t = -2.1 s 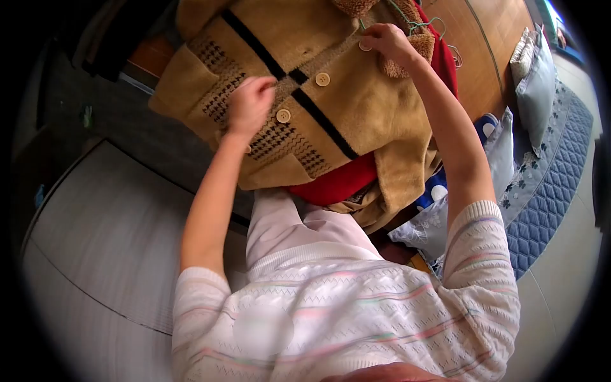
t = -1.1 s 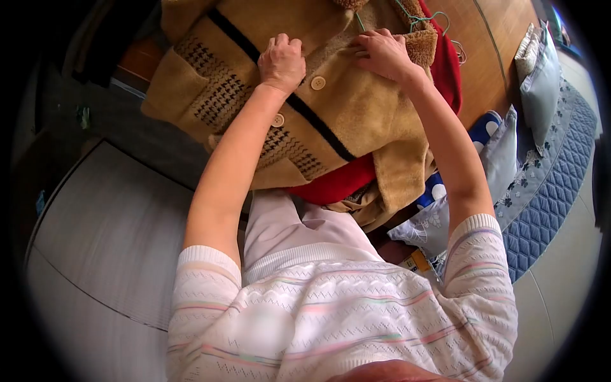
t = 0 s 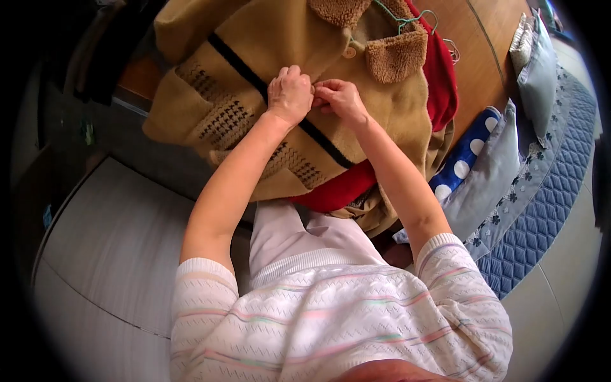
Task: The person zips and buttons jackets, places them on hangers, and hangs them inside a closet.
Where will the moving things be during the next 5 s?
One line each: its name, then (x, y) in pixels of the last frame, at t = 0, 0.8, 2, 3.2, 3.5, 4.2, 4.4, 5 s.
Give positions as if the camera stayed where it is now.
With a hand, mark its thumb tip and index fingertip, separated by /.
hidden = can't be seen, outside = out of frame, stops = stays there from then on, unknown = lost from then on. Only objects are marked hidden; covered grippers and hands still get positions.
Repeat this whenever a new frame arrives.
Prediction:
tan jacket with fleece collar: (307, 65) (286, 62) (299, 68) (317, 72) (304, 100) (313, 93) stops
left hand: (309, 94)/(302, 86) (310, 90)/(306, 80) (306, 91)/(304, 76) (304, 81)/(309, 75) (302, 79)/(306, 76) (303, 73)/(302, 72) (319, 61)/(319, 59) (306, 79)/(306, 76)
right hand: (316, 88)/(314, 90) (313, 83)/(313, 87) (308, 84)/(306, 88) (308, 84)/(308, 85) (309, 88)/(311, 87) (408, 56)/(408, 49) (416, 59)/(421, 55) (392, 13)/(390, 13)

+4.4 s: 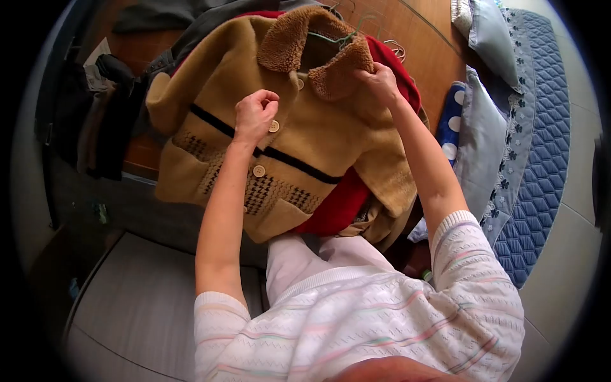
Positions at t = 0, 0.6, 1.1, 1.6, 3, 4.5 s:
tan jacket with fleece collar: (284, 132) (285, 133) (299, 136) (292, 122) (274, 137) (283, 140)
mint green wire hanger: (342, 40) (337, 40) (342, 44) (319, 20) (344, 64) (365, 64)
left hand: (275, 103)/(275, 101) (273, 120)/(273, 119) (306, 86)/(310, 84) (288, 49)/(280, 20) (229, 52)/(225, 40) (257, 55)/(251, 45)
right hand: (355, 70)/(360, 65) (325, 39)/(325, 39) (340, 51)/(342, 54) (311, 26)/(307, 35) (340, 63)/(336, 72) (364, 51)/(362, 60)

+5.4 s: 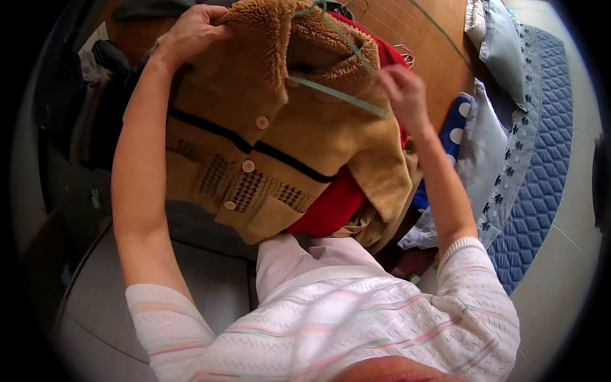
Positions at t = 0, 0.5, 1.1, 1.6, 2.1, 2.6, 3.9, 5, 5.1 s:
tan jacket with fleece collar: (275, 132) (283, 130) (281, 147) (275, 145) (274, 249) outside outside (280, 379) outside
mint green wire hanger: (320, 10) (299, 12) (290, 15) (296, 8) (259, 129) outside outside outside outside
left hand: (236, 27)/(241, 21) (225, 30)/(227, 34) (215, 30)/(208, 35) (212, 32)/(209, 23) (142, 173)/(128, 164) outside outside outside outside
right hand: (381, 70)/(380, 68) (357, 67)/(346, 55) (386, 132)/(383, 124) (399, 129)/(395, 120) (435, 181)/(436, 138) (383, 366)/(381, 366) outside (265, 381)/outside outside

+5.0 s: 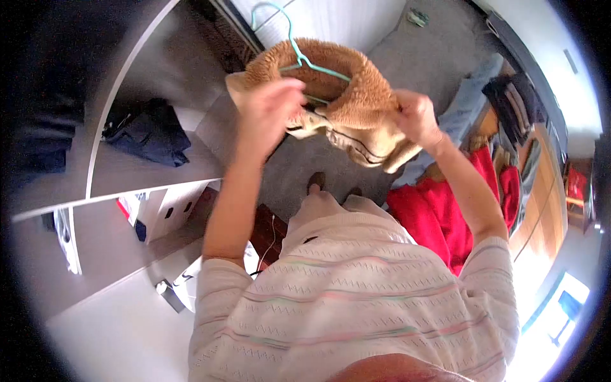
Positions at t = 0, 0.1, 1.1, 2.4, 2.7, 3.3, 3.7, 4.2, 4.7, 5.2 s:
tan jacket with fleece collar: (334, 115) (334, 101) (212, 59) (219, 49) (220, 52) (229, 59) (224, 63) (227, 60) (229, 48) (224, 47)
mint green wire hanger: (302, 59) (286, 58) (176, 37) (183, 20) stops
left hand: (288, 84)/(293, 77) (302, 64)/(308, 63) (178, 35)/(181, 33) (185, 20)/(188, 21) (215, 72)/(214, 66) (259, 131)/(257, 129) (268, 135)/(268, 135) (266, 125)/(263, 125) (247, 87)/(244, 90) (245, 84)/(246, 84)
right hand: (389, 109)/(388, 99) (377, 101)/(376, 90) (244, 88)/(243, 79) (248, 81)/(250, 81) (249, 91)/(252, 88) (241, 114)/(247, 113) (255, 131)/(253, 129) (260, 111)/(259, 111) (229, 71)/(233, 71) (244, 72)/(245, 74)

